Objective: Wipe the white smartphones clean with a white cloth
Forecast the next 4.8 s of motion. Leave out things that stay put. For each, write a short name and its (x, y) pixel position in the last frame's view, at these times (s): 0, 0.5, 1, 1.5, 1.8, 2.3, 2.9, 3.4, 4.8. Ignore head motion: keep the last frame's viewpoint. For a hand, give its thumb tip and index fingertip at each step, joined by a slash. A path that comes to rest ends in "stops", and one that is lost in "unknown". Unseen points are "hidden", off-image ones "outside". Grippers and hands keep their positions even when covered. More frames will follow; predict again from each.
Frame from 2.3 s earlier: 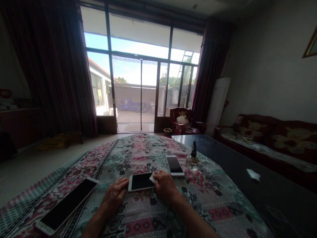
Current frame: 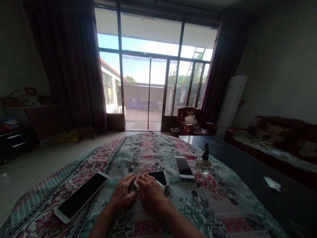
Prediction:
white cloth: (141, 183) (143, 188) (158, 177) (148, 181) (160, 175) (146, 184) (161, 175) (146, 184) (154, 174)
right hand: (141, 188)/(135, 182) (145, 193)/(139, 188) (159, 184)/(155, 175) (151, 186)/(147, 179) (162, 177)/(158, 173) (148, 192)/(146, 193) (163, 180)/(158, 180) (148, 191)/(145, 192) (158, 179)/(152, 177)

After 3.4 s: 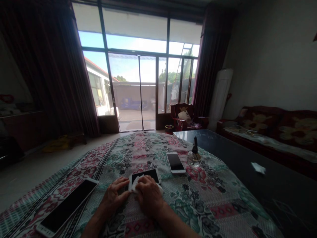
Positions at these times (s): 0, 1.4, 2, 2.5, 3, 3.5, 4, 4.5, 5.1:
white cloth: (138, 184) (146, 173) (132, 176) (151, 169) (153, 172) (155, 177) (153, 181) (155, 180) (158, 179)
left hand: (128, 191)/(130, 181) (128, 192)/(132, 180) (127, 192)/(132, 181) (128, 191)/(132, 180) (128, 189)/(131, 180) (128, 189)/(131, 180) (125, 187)/(128, 179) (126, 187)/(128, 179) (145, 195)/(147, 173)
right hand: (139, 191)/(137, 193) (150, 178)/(144, 177) (137, 179)/(132, 179) (155, 173)/(149, 172) (157, 179)/(151, 174) (159, 187)/(152, 178) (157, 191)/(150, 187) (161, 187)/(153, 183) (164, 183)/(156, 180)

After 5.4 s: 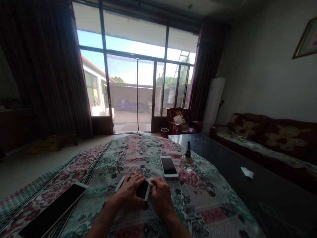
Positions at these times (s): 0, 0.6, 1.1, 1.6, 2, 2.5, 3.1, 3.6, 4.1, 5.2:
white smartphone: (136, 188) (129, 180) (121, 179) (121, 178) (125, 179) (126, 179) (127, 178) (123, 176) stops
white cloth: (151, 183) (143, 173) (133, 173) (132, 173) (138, 171) (139, 171) (140, 170) (134, 170) stops
left hand: (142, 202)/(146, 179) (131, 189)/(138, 172) (126, 184)/(130, 168) (126, 184)/(130, 167) (129, 186)/(135, 168) (130, 186)/(135, 169) (131, 185)/(136, 167) (130, 180)/(133, 165) (131, 180)/(134, 165) (132, 180)/(135, 164)
right hand: (157, 187)/(150, 183) (148, 174)/(142, 170) (136, 177)/(132, 175) (135, 176)/(131, 175) (140, 171)/(137, 170) (141, 171)/(137, 170) (141, 170)/(137, 169) (137, 173)/(133, 171) (137, 172)/(134, 170) (139, 170)/(135, 169)

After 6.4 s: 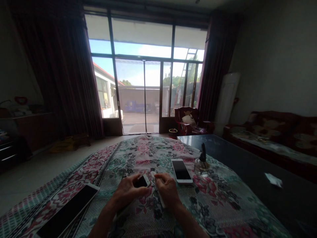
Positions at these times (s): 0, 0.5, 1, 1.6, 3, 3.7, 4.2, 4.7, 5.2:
white smartphone: (135, 188) (122, 192) (135, 202) (141, 206) (131, 189) (130, 187) stops
white cloth: (158, 187) (157, 188) (154, 189) (161, 185) (150, 195) (143, 185) (145, 192) (147, 191) (146, 188)
left hand: (146, 189)/(145, 178) (135, 183)/(126, 176) (125, 188)/(126, 179) (134, 201)/(150, 185) (139, 198)/(145, 185) (138, 193)/(144, 180) stops
right hand: (158, 179)/(154, 177) (157, 180)/(152, 178) (155, 183)/(150, 182) (161, 176)/(157, 175) (147, 183)/(143, 183) stops

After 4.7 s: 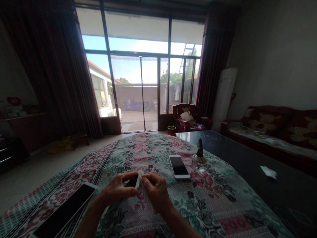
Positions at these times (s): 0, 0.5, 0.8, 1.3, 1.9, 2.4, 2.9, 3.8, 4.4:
white smartphone: (126, 184) (126, 184) (120, 180) (120, 180) (123, 182) (132, 196) stops
white cloth: (144, 188) (143, 185) (145, 188) (142, 189) (149, 176) (153, 178) (153, 182) (171, 210) (171, 210)
left hand: (136, 190)/(143, 177) (135, 191)/(143, 179) (129, 184)/(137, 170) (129, 179)/(136, 168) (135, 186)/(139, 172) (137, 197)/(143, 175) (116, 189)/(114, 183) (104, 199)/(110, 187) (110, 199)/(113, 190)
right hand: (143, 179)/(139, 179) (143, 179)/(139, 179) (144, 178)/(140, 178) (142, 180)/(137, 178) (153, 174)/(148, 172) (157, 178)/(152, 178) (157, 181)/(152, 177) (145, 206)/(142, 191) (140, 206)/(134, 189)

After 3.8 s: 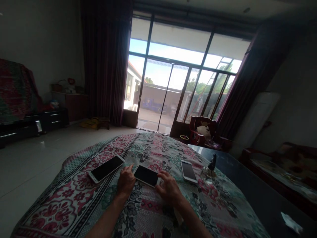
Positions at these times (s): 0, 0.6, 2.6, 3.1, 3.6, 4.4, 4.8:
white smartphone: (147, 176) (148, 176) (167, 164) (167, 164) (177, 163) (189, 169) (190, 169)
right hand: (159, 187)/(157, 176) (154, 186)/(151, 173) (173, 171)/(171, 164) (172, 171)/(171, 164) (183, 172)/(183, 165) (196, 179)/(194, 172) (196, 182)/(194, 173)

